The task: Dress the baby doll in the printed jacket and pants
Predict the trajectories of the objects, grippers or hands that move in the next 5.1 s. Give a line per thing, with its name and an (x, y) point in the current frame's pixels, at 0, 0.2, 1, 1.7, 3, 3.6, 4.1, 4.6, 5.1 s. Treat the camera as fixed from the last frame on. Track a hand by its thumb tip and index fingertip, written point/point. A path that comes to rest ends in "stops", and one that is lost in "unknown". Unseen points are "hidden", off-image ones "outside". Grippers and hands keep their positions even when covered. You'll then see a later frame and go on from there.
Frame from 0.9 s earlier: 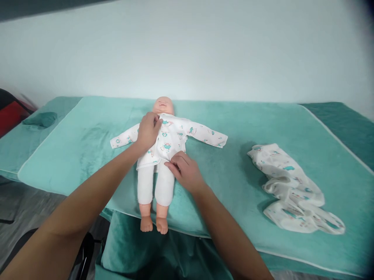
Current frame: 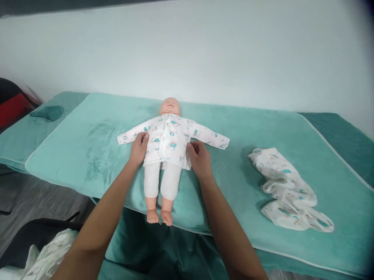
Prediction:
baby doll: (165, 154) (165, 154) (165, 154) (165, 154) (165, 154) (165, 154) (165, 154) (165, 154) (164, 140)
printed baby jacket: (168, 138) (167, 138) (171, 126) (170, 127) (169, 127) (169, 126) (169, 126) (169, 126) (166, 124)
printed baby pants: (286, 190) (286, 190) (286, 190) (286, 190) (286, 190) (286, 190) (277, 173) (211, 180) (194, 175)
left hand: (147, 135)/(149, 135) (150, 133)/(152, 133) (153, 130)/(154, 128) (146, 127)/(146, 129) (149, 130)/(150, 131) (146, 149)/(148, 150) (147, 158)/(149, 160) (149, 164)/(144, 154) (161, 152)/(152, 136)
right hand: (188, 144)/(189, 144) (186, 143)/(186, 143) (187, 144)/(190, 137) (190, 149)/(193, 144) (192, 154)/(189, 145) (203, 179)/(201, 173) (275, 194)/(294, 181) (196, 176)/(197, 164) (177, 140)/(180, 135)

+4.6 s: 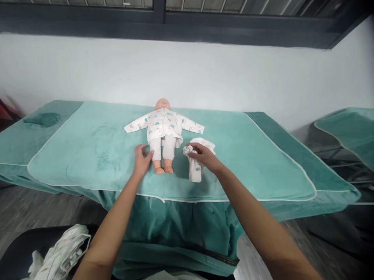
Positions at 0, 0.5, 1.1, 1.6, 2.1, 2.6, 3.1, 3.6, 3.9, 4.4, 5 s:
baby doll: (163, 133) (163, 132) (162, 127) stops
printed baby pants: (198, 158) (185, 159) (185, 159) (185, 158) (180, 152) (170, 181) (162, 184) (171, 168) (160, 160) (172, 179) (168, 178)
left hand: (152, 151)/(147, 145) (160, 142)/(151, 131) (159, 133)/(151, 125) (161, 151)/(156, 142) (164, 140)/(167, 140) (165, 137)/(145, 137) (173, 145)/(157, 142) (165, 131)/(166, 125) (163, 131)/(166, 131) (168, 179)/(172, 164) (168, 172)/(169, 169)
right hand: (188, 152)/(187, 146) (171, 131)/(172, 130) (171, 130)/(172, 125) (197, 143)/(201, 139) (184, 131)/(188, 128) (183, 131)/(188, 112) (178, 174)/(189, 159) (176, 129)/(171, 134) (165, 160)/(159, 154) (172, 137)/(167, 149) (174, 156)/(169, 156)

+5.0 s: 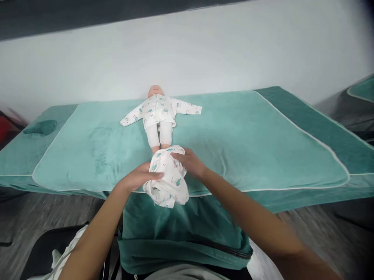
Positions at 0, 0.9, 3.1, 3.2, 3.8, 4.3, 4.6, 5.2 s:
printed baby pants: (167, 177) (165, 168) (169, 147) (169, 144) (166, 138) (160, 142) (161, 140) (160, 144)
left hand: (163, 172)/(166, 167) (170, 149)/(170, 148) (164, 134)/(166, 129) (163, 127)/(165, 123) (164, 122)/(162, 119) (157, 121)/(158, 122) (159, 123)/(159, 123) (156, 123)/(157, 126)

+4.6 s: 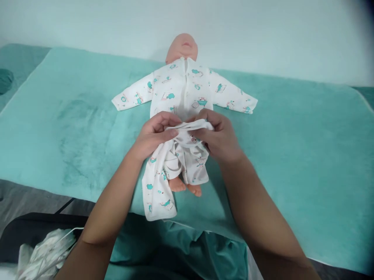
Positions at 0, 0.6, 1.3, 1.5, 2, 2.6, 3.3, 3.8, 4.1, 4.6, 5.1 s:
printed baby pants: (173, 159) (170, 166) (173, 167) (175, 164) (182, 163) (186, 163) (191, 182) (190, 192) (181, 188) stops
left hand: (181, 131)/(178, 123) (173, 126)/(170, 126) (175, 136)/(170, 130) (177, 136)/(176, 127) (183, 144)/(180, 134) (180, 136)/(176, 138) (185, 155)/(178, 167) (181, 198)/(177, 180) (161, 198)/(160, 195) (156, 186)/(152, 195) (159, 188)/(161, 178)
right hand: (187, 130)/(196, 131) (176, 156)/(181, 150) (179, 168)/(182, 158) (182, 148)/(183, 141) (184, 134)/(188, 133) (185, 140)/(190, 136) (184, 166)/(178, 156) (180, 159)/(177, 160) (179, 164)/(175, 163) (178, 162)/(175, 161) (177, 160)/(173, 160)

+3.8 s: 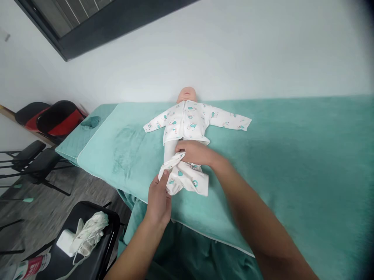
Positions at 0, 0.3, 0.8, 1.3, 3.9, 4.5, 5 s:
printed baby pants: (183, 176) (181, 177) (181, 178) (181, 177) (175, 176) (176, 171) (177, 160)
left hand: (169, 167)/(174, 166) (163, 175)/(166, 179) (163, 171)/(162, 181) (164, 171)/(169, 171) (171, 174)/(164, 165) (164, 160)/(158, 155) (166, 142)/(164, 137)
right hand: (180, 157)/(178, 158) (181, 162)/(179, 162) (180, 161)/(179, 161) (179, 159)/(178, 160) (176, 166)/(178, 164) (176, 158)/(179, 159) (184, 149)/(179, 145)

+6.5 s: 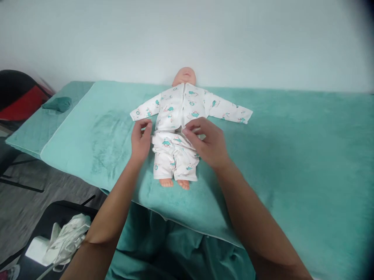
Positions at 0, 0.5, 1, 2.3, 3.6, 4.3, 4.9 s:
printed baby pants: (175, 156) (175, 156) (175, 156) (175, 158) (179, 143) (178, 143) (177, 146)
left hand: (150, 128)/(152, 126) (170, 124)/(171, 123) (153, 131)/(151, 129) (160, 146)/(158, 147) (160, 127)/(156, 125) (160, 117)/(155, 119) (163, 122)/(156, 124)
right hand: (181, 133)/(180, 132) (191, 124)/(191, 128) (242, 128)/(242, 126) (198, 139)/(196, 134) (197, 122)/(201, 122) (196, 115)/(201, 111) (197, 116)/(202, 116)

